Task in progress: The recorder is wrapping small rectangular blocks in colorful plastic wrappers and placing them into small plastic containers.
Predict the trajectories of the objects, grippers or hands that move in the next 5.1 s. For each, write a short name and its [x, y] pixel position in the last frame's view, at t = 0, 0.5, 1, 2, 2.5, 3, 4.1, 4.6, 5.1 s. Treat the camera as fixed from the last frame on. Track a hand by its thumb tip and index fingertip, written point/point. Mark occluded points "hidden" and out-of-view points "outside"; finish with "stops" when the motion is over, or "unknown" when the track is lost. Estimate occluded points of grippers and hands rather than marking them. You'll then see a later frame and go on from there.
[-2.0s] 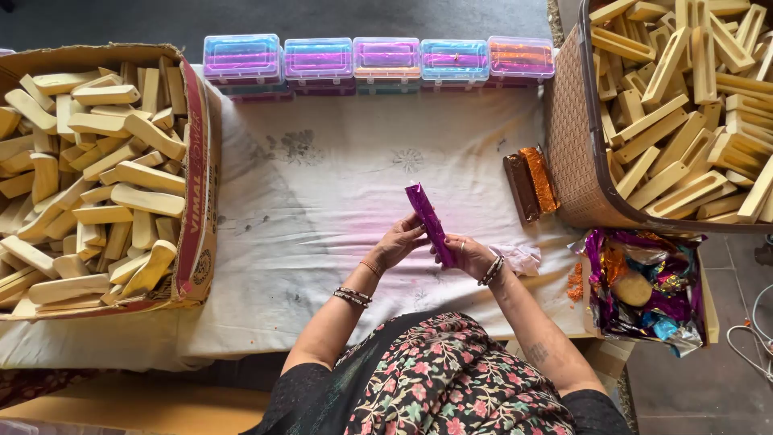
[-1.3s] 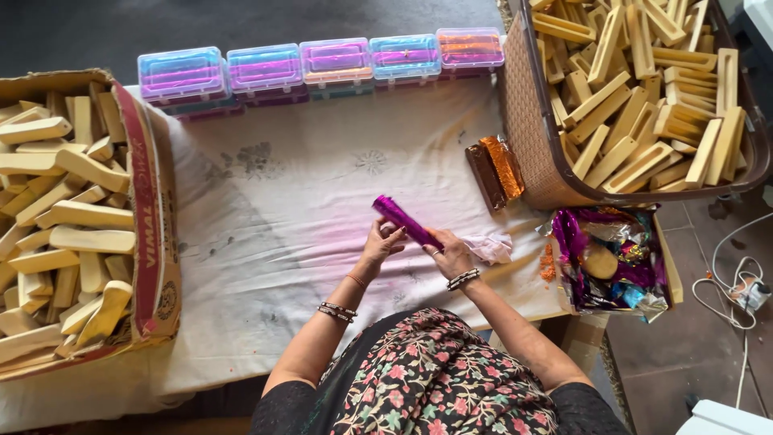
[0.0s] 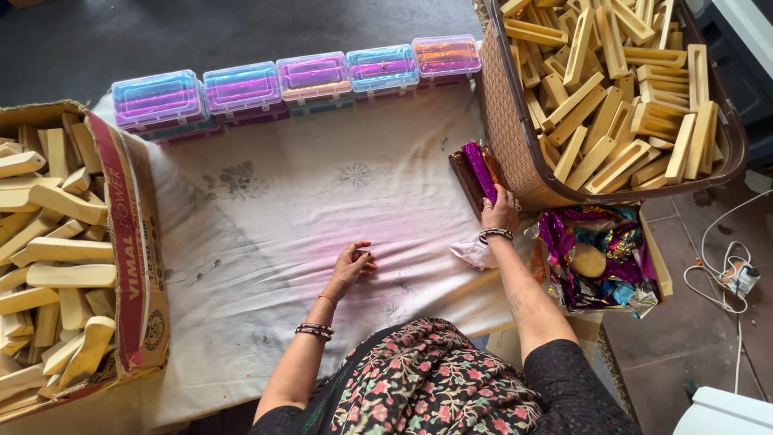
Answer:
small white wiping cloth: [470, 253] [470, 253] [472, 265] [501, 289] [508, 291] [512, 292] [501, 282] [472, 255] [372, 253]
empty clear plastic container: hidden hidden hidden outside outside outside [251, 389] [388, 237] [389, 246]
left hand: [369, 252]/[370, 243] [367, 253]/[369, 244] [370, 254]/[373, 245] outside outside outside [213, 410]/[200, 401] [357, 241]/[358, 241] [371, 255]/[357, 241]
right hand: [485, 199]/[497, 182] [489, 206]/[502, 193] [464, 265]/[470, 244] [473, 273]/[472, 252] [474, 273]/[472, 252] [477, 275]/[474, 254] [491, 267]/[478, 256] [467, 241]/[461, 230] [377, 255]/[368, 234]

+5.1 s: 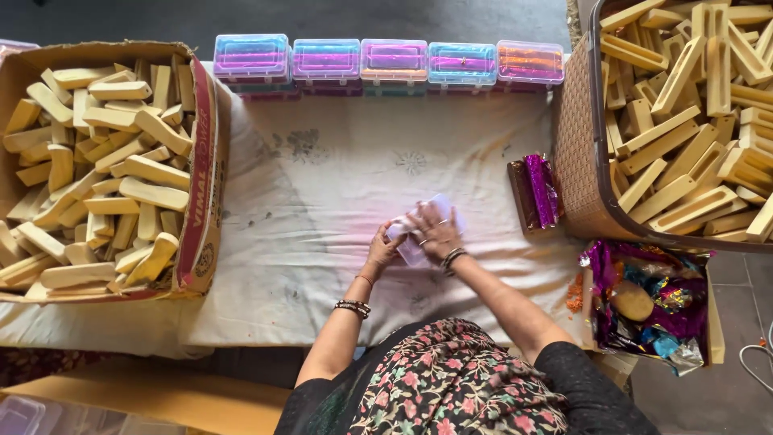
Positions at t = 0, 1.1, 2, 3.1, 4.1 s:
small white wiping cloth: [411, 224] [430, 216] [416, 220] [419, 233] [484, 232]
empty clear plastic container: [425, 230] [428, 224] [427, 220] [437, 223] [439, 214]
left hand: [405, 234]/[395, 219] [427, 234]/[429, 223] [403, 243]/[394, 229] [403, 251]/[403, 228] [417, 237]/[425, 216]
right hand: [412, 236]/[408, 213] [475, 212]/[449, 197] [407, 241]/[403, 223] [428, 241]/[426, 211] [501, 230]/[493, 219]

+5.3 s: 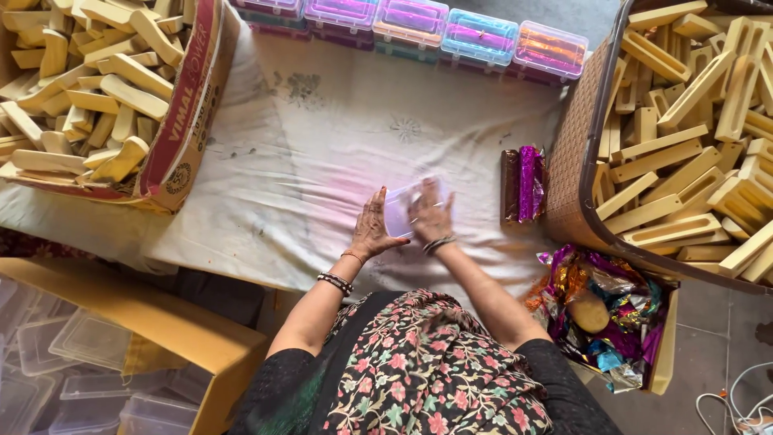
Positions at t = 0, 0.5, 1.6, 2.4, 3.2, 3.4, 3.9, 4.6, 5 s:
small white wiping cloth: [425, 196] [435, 188] [428, 205] [431, 208] [435, 202] [437, 198] [469, 176] [467, 174] [433, 217]
empty clear plastic container: [412, 208] [414, 209] [416, 210] [413, 212] [414, 222] [417, 223] [433, 211] [439, 223] [403, 182]
left hand: [407, 243]/[382, 186] [406, 245]/[384, 188] [408, 249]/[383, 191] [411, 232]/[380, 187] [402, 212]/[397, 214] [403, 207]/[398, 211] [410, 196]/[409, 191] [432, 209]/[430, 205] [379, 170]/[389, 177]
right hand: [410, 206]/[416, 183] [421, 201]/[427, 178] [425, 216]/[426, 192] [435, 220]/[436, 194] [427, 209]/[432, 188] [432, 205]/[438, 184] [469, 175]/[463, 174] [479, 180]/[482, 157] [447, 206]/[437, 187]

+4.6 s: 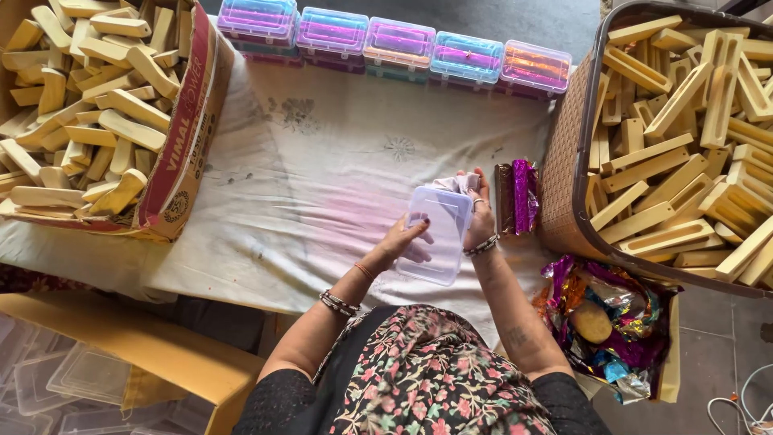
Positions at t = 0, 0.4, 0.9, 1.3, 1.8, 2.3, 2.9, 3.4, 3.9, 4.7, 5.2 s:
small white wiping cloth: [459, 185] [428, 229] [470, 193] [404, 217] [403, 232] [456, 208] [467, 179] [478, 173] [481, 177] [466, 201] [403, 218]
empty clear plastic container: [434, 234] [397, 195] [428, 218] [416, 220] [418, 222] [422, 230] [439, 226] [439, 212] [444, 205] [427, 217] [425, 221]
left hand: [427, 221]/[425, 217] [373, 185]/[383, 191] [411, 213]/[403, 190] [396, 224]/[383, 200] [395, 227]/[383, 207] [400, 229]/[392, 208] [408, 208]/[409, 192] [406, 209]/[401, 207] [416, 210]/[425, 206] [400, 220]/[401, 202] [414, 239]/[388, 195]
right hand: [471, 191]/[473, 169] [441, 218]/[430, 199] [462, 188]/[461, 180] [392, 235]/[393, 209] [397, 241]/[404, 212] [451, 208]/[456, 192] [482, 175]/[469, 166] [489, 184]/[478, 168] [487, 201]/[483, 185] [463, 205]/[456, 194] [405, 228]/[396, 209]

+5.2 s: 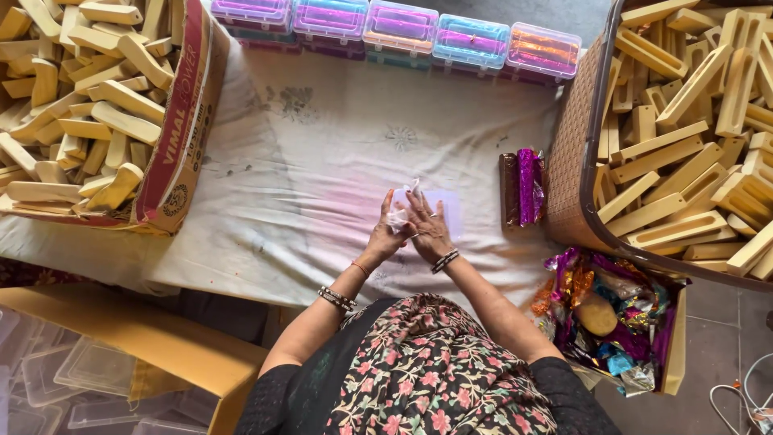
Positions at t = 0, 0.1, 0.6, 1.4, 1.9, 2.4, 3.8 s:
small white wiping cloth: [402, 211] [418, 205] [423, 215] [469, 218] [464, 213] [470, 217] [409, 206]
empty clear plastic container: [425, 214] [424, 213] [420, 213] [440, 203] [437, 211] [444, 205] [432, 206]
left hand: [415, 233]/[387, 189] [413, 230]/[386, 190] [413, 230]/[383, 194] [400, 193]/[401, 177] [427, 200]/[422, 194] [413, 208]/[408, 198] [421, 219]/[398, 205]
right hand: [404, 222]/[395, 203] [415, 214]/[410, 191] [421, 227]/[427, 201] [453, 214]/[455, 200] [442, 223]/[448, 207] [454, 214]/[459, 203] [408, 224]/[410, 198]

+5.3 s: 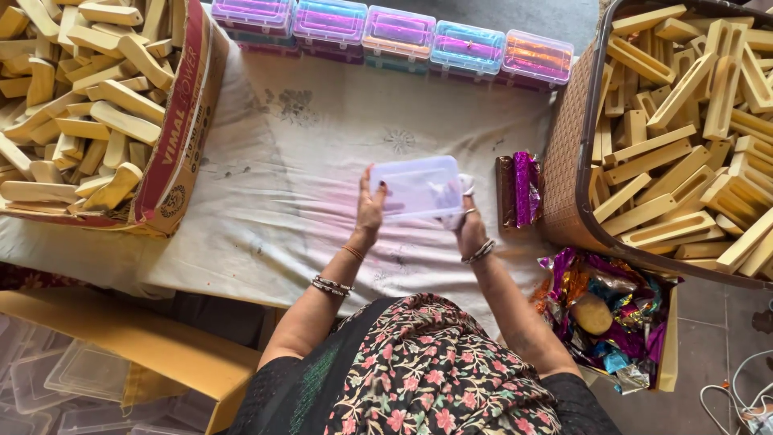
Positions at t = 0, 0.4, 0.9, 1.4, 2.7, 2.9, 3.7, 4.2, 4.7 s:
small white wiping cloth: [457, 202] [472, 175] [478, 173] [449, 207] [416, 213] [430, 209] [448, 213] [440, 226] [459, 208]
empty clear plastic container: [415, 188] [434, 211] [438, 204] [410, 181] [424, 221] [421, 222] [427, 192] [422, 188] [423, 215]
left hand: [386, 184]/[373, 164] [407, 197]/[397, 174] [418, 208]/[414, 205] [405, 199]/[395, 194] [406, 211]/[391, 195] [410, 222]/[389, 197] [408, 209]/[386, 187] [415, 215]/[400, 198] [387, 196]/[377, 181]
right hand: [470, 192]/[452, 181] [489, 181]/[467, 170] [490, 181]/[470, 170] [443, 205]/[440, 192] [402, 240]/[414, 208] [418, 224]/[426, 197] [459, 210]/[446, 197] [454, 213]/[435, 206] [457, 213]/[452, 212]

